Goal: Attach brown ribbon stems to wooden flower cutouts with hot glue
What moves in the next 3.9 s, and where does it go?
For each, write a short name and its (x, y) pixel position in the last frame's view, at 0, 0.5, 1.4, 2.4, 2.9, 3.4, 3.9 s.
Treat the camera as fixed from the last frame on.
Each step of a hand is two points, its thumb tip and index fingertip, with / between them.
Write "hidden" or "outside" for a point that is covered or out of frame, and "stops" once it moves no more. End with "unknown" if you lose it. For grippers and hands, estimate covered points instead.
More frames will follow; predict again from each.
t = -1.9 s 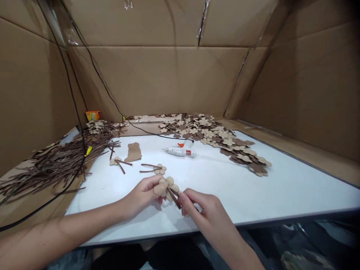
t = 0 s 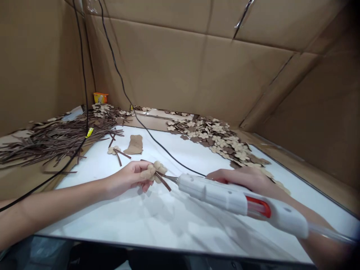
white hot glue gun with red trigger: (237, 201) (215, 209) (211, 215) (232, 161) (203, 161) (198, 162) (195, 161)
left hand: (157, 170)/(160, 177) (157, 175)/(156, 182) (156, 176)/(150, 184) (156, 170)/(151, 179) (158, 172)/(155, 181) (158, 172)/(152, 180) (161, 177)/(153, 185)
right hand: (220, 189)/(206, 186) (218, 191)/(203, 186) (228, 196)/(215, 194) (257, 156)/(233, 146) (220, 165)/(205, 156) (215, 164)/(199, 155) (165, 185)/(167, 191)

